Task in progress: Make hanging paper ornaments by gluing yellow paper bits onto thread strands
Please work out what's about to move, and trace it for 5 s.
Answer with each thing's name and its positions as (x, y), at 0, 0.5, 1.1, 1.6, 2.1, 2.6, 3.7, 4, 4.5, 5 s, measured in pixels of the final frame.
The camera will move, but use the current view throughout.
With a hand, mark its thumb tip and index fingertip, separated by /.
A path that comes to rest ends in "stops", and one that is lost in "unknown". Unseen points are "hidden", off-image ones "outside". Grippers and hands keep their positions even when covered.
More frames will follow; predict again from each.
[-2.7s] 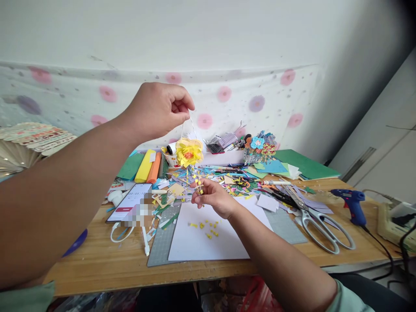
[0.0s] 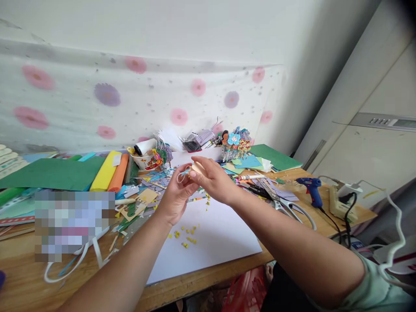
yellow paper flower hanging ornament: (197, 172) (192, 177) (193, 176) (192, 177) (187, 175) (181, 173) (186, 177) (187, 180) (191, 185) (192, 186)
long flat wooden stick: hidden hidden hidden hidden hidden hidden (253, 213) (231, 193) (262, 202) (260, 203)
left hand: (198, 181)/(191, 165) (189, 180)/(188, 173) (186, 183)/(187, 172) (186, 184)/(184, 173) (182, 179)/(182, 170) (177, 173)/(173, 160) (176, 181)/(182, 168) (176, 183)/(184, 170) (179, 188)/(189, 173) (180, 190)/(189, 171)
right hand: (188, 171)/(188, 160) (202, 171)/(196, 161) (212, 204)/(202, 187) (211, 205)/(201, 188) (242, 171)/(237, 168) (269, 183)/(271, 183) (237, 193)/(228, 189) (225, 202)/(220, 199) (222, 204)/(212, 198) (221, 207)/(210, 202)

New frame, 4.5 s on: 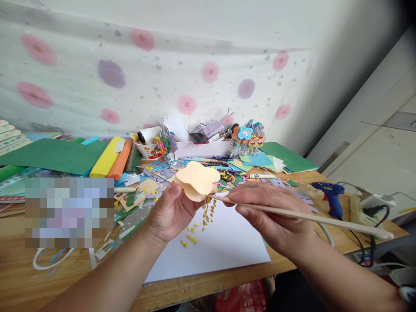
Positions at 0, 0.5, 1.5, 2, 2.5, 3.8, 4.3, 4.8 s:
long flat wooden stick: (299, 215) (296, 216) (270, 239) (272, 231) (281, 224) (271, 236) (271, 223) (273, 227)
left hand: (182, 182)/(195, 166) (183, 185)/(196, 163) (182, 183)/(194, 172) (180, 182)/(192, 167) (180, 182)/(194, 170) (180, 182)/(193, 168) (179, 184)/(193, 172) (173, 179)/(190, 160)
right hand: (236, 209)/(225, 201) (235, 212)/(222, 205) (226, 213)/(212, 205) (229, 209)/(216, 203) (232, 209)/(218, 202) (226, 212)/(212, 205) (227, 208)/(213, 201) (231, 211)/(218, 204)

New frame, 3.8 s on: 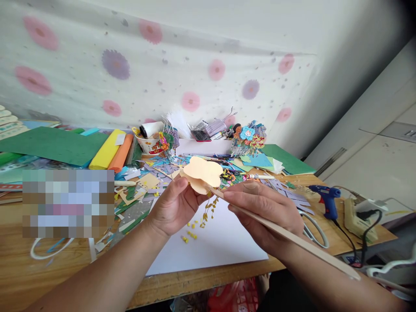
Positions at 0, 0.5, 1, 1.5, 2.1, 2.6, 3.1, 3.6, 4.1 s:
yellow paper flower hanging ornament: (202, 174) (201, 174) (196, 171) (200, 174) (196, 171) (196, 164) (218, 162) (240, 161) (240, 162)
long flat wooden stick: (280, 231) (280, 218) (282, 222) (275, 228) (277, 225) (309, 162) (299, 164) hidden hidden
left hand: (188, 176)/(199, 164) (186, 177)/(200, 167) (180, 172)/(196, 155) (185, 176)/(198, 163) (181, 173)/(194, 164) (193, 170)/(188, 155) (220, 167)/(210, 151) (249, 169)/(234, 151) (245, 161)/(233, 151)
right hand: (233, 207)/(221, 199) (234, 203)/(222, 196) (238, 206)/(227, 198) (232, 207)/(220, 201) (235, 210)/(221, 201) (268, 173)/(260, 175) (287, 171)/(287, 177) (263, 173)/(256, 160) (252, 174)/(245, 178)

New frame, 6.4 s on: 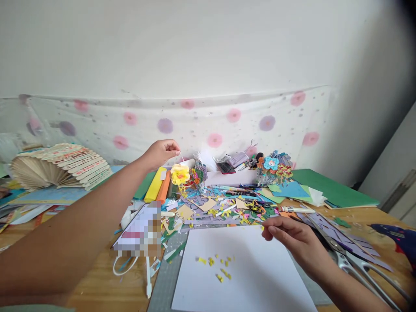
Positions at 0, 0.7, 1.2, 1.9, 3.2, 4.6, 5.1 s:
yellow paper flower hanging ornament: (180, 175) (191, 173) (195, 171) (165, 164) (194, 172) (192, 173) (196, 171)
left hand: (182, 153)/(178, 153) (193, 153)/(191, 153) (199, 155)/(196, 154) (164, 134)/(159, 136) (205, 154)/(203, 151) (200, 149)/(198, 148) (183, 182)/(183, 181)
right hand: (267, 225)/(261, 228) (265, 222)/(260, 226) (265, 224)/(260, 228) (260, 230)/(256, 237) (259, 232)/(255, 237) (260, 239)/(256, 244) (266, 247)/(258, 252)

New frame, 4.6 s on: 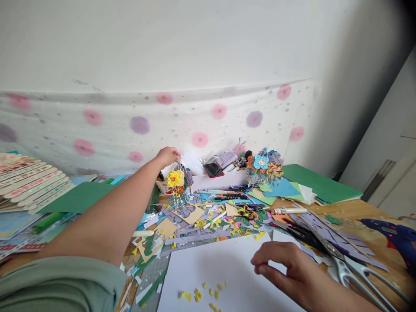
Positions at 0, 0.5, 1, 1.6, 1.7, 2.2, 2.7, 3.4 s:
bunch of small yellow paper bits: (205, 294) (205, 294) (205, 294) (205, 294) (205, 294) (213, 297) (203, 225) hidden
left hand: (182, 152)/(180, 150) (157, 197)/(159, 195) outside outside outside/(185, 308) (188, 269)/(196, 260) (180, 239)/(186, 238) (193, 265)/(202, 262)
right hand: (256, 266)/(252, 272) (265, 283)/(255, 287) outside/(262, 278) (295, 297)/(281, 271) (286, 307)/(268, 274) outside/(211, 281) (208, 233)/(204, 223) outside/(198, 277)

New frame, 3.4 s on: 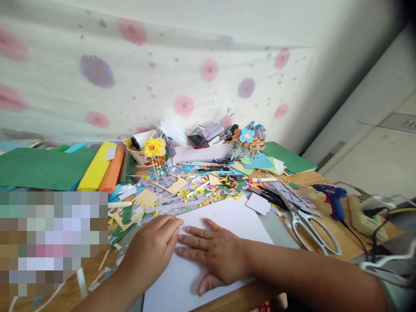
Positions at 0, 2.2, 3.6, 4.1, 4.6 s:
left hand: (178, 229)/(186, 226) (185, 279)/(207, 264) (162, 157)/(145, 140) (165, 151)/(154, 130) (191, 232)/(195, 217)
right hand: (197, 277)/(182, 238) (210, 271)/(209, 268) (229, 263)/(225, 263) (229, 262)/(227, 257) (224, 254)/(222, 249)

